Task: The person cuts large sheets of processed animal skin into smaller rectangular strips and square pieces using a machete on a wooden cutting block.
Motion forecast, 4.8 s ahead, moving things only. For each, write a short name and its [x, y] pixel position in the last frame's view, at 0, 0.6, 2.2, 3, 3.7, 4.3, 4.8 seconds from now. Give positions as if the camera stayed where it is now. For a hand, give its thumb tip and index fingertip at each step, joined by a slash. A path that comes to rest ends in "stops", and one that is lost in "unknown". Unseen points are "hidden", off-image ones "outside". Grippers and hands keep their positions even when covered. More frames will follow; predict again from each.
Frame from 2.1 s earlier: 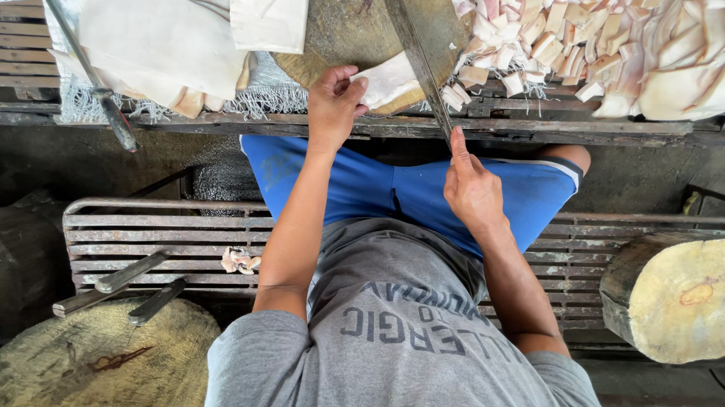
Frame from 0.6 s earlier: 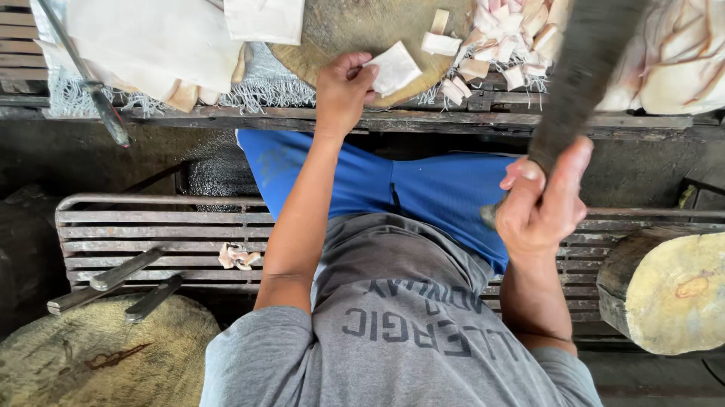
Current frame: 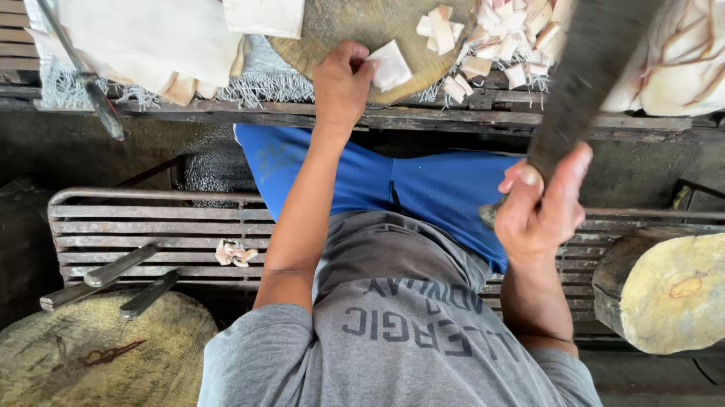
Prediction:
machete: [581, 85] [571, 85] [498, 62] [509, 57] [427, 59] [447, 61] [430, 54]
white skin strip: hidden hidden outside [398, 65] [390, 75] [395, 72] [395, 56]
left hand: [373, 61]/[363, 56] [365, 60]/[360, 59] outside [378, 103]/[374, 67] [376, 101]/[374, 72] [388, 96]/[380, 72] [386, 94]/[377, 75]
right hand: [518, 172]/[543, 142] [520, 179]/[567, 154] [498, 146]/[516, 107] [494, 151]/[517, 120] [466, 151]/[471, 112] [482, 158]/[491, 120] [474, 162]/[477, 126]

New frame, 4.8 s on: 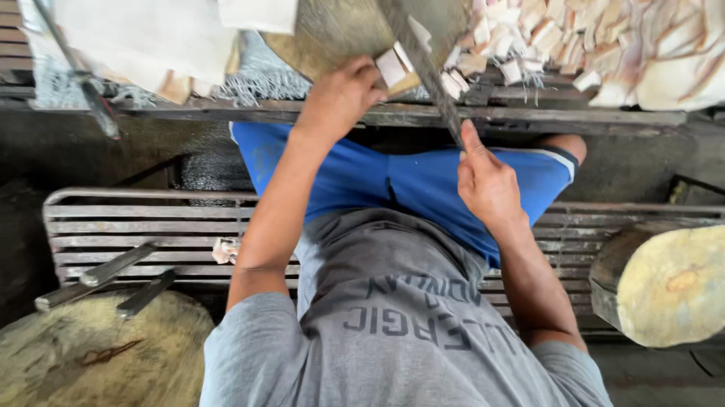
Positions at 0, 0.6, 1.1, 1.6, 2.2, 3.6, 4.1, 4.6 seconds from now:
machete: [423, 66] [477, 48] [503, 66] [513, 67] [552, 75] [419, 69] [463, 32] [505, 46]
white skin strip: hidden hidden [373, 28] [393, 81] [392, 82] [376, 76] hidden hidden
left hand: [381, 104]/[373, 86] [276, 2]/outside [359, 45]/[357, 26] [373, 115]/[366, 75] [380, 107]/[371, 76] [371, 98]/[357, 76] [300, 19]/[283, 1] outside
right hand: [467, 168]/[469, 134] [495, 134]/[508, 98] [498, 153]/[519, 113] [503, 171]/[532, 140] [511, 171]/[542, 140] [458, 177]/[465, 138] [492, 115]/[506, 79] [504, 127]/[526, 87]

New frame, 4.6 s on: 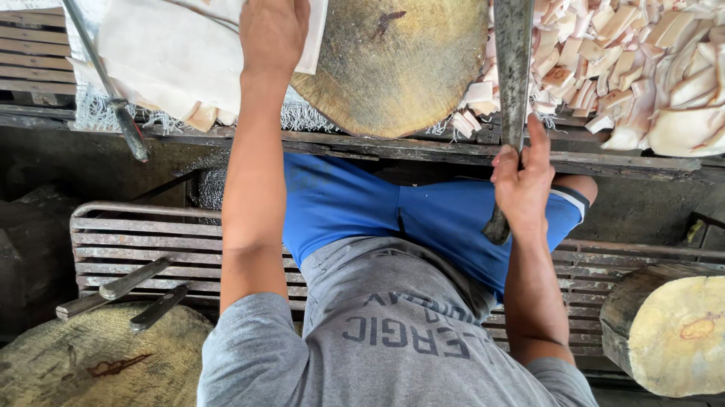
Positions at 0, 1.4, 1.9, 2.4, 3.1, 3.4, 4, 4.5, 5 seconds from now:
machete: [513, 74] [536, 97] [534, 104] [527, 111] [410, 138] [493, 62] [472, 87] [449, 88] [509, 95]
white skin strip: hidden hidden hidden hidden hidden outside [408, 103] [410, 100] [402, 101]
left hand: [306, 4]/outside [376, 121]/[371, 96] [378, 115]/[374, 89] [379, 123]/[367, 93] unknown
right hand: [511, 151]/[533, 113] [496, 192]/[536, 175] [492, 195]/[522, 174] [494, 203]/[523, 181] [464, 214]/[462, 182] [508, 154]/[520, 118] [482, 181]/[497, 147] [480, 181]/[482, 164] [487, 189]/[510, 169]

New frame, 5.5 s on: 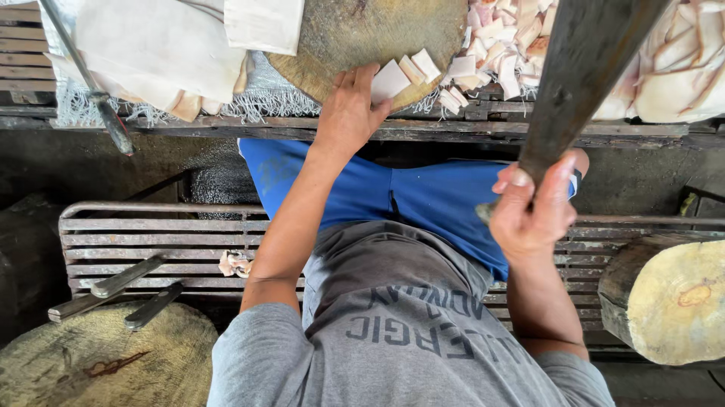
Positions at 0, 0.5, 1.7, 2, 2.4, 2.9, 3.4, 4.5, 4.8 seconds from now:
machete: [583, 74] [524, 82] [538, 20] [491, 44] [493, 56] [446, 64] [408, 66] [443, 67] [441, 67]
large folded skin sheet: [263, 24] [263, 24] [275, 11] [306, 9] [404, 34] [360, 68] [357, 76] [358, 52] [355, 48]
left hand: [386, 102]/[371, 67] [385, 110]/[366, 90] [266, 7]/[214, 2] outside [368, 40]/[366, 31] [322, 90]/[322, 74] [319, 92]/[318, 78] [368, 129]/[338, 67] [366, 137]/[344, 88]
right hand: [517, 173]/[560, 148] [509, 184]/[539, 156] [540, 91]/[558, 52] [496, 115]/[514, 74] [491, 135]/[508, 95] [466, 152]/[479, 117] [452, 149]/[450, 117] [459, 134]/[469, 93] [459, 136]/[468, 94]

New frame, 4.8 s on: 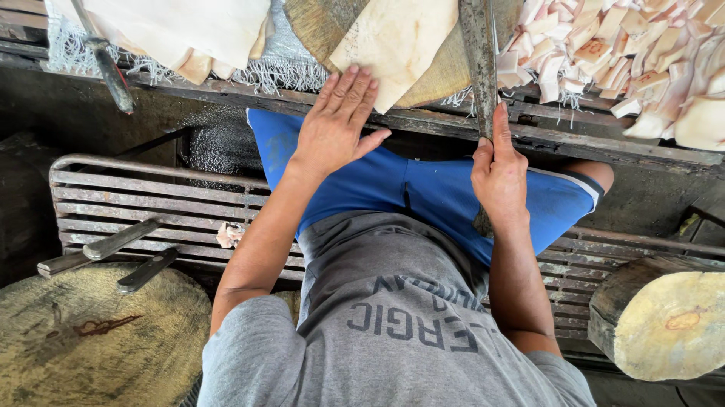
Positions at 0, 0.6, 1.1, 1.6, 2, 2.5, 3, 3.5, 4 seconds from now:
left hand: [388, 132]/[373, 76] [423, 131]/[397, 50] [414, 131]/[372, 54] [400, 142]/[376, 83] [403, 146]/[382, 92] [426, 136]/[394, 54] [450, 74]/outside [438, 86]/[410, 11] [403, 105]/[394, 57]

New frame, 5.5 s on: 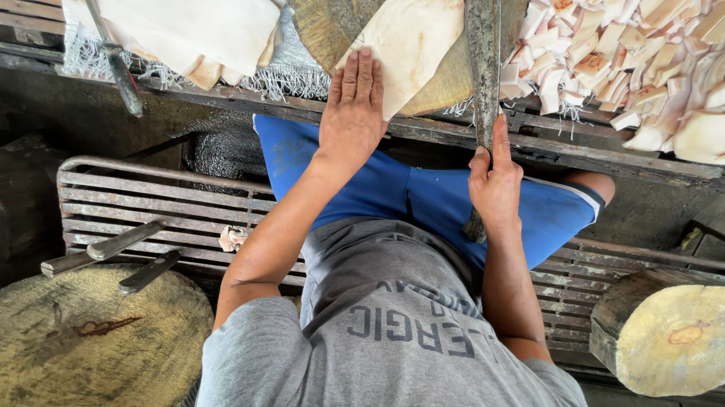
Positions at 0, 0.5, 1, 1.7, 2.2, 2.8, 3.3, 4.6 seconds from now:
machete: [485, 74] [487, 75] [487, 77] [491, 73] [488, 78] [485, 76] [484, 75] [527, 83]
large folded skin sheet: [402, 50] [402, 50] [402, 50] [402, 50] [402, 50] [402, 50] [402, 50] [432, 43]
left hand: [384, 118]/[373, 61] [379, 120]/[363, 63] [378, 115]/[359, 46] [374, 116]/[379, 73] [373, 120]/[370, 57] [399, 135]/[398, 67] [395, 135]/[385, 65] [374, 21]/[381, 22]
right hand: [483, 152]/[505, 114] [485, 152]/[507, 114] [485, 153]/[506, 115] [488, 153]/[509, 115] [486, 152]/[506, 114] [486, 151]/[505, 114] [483, 152]/[504, 115] [511, 163]/[540, 121]

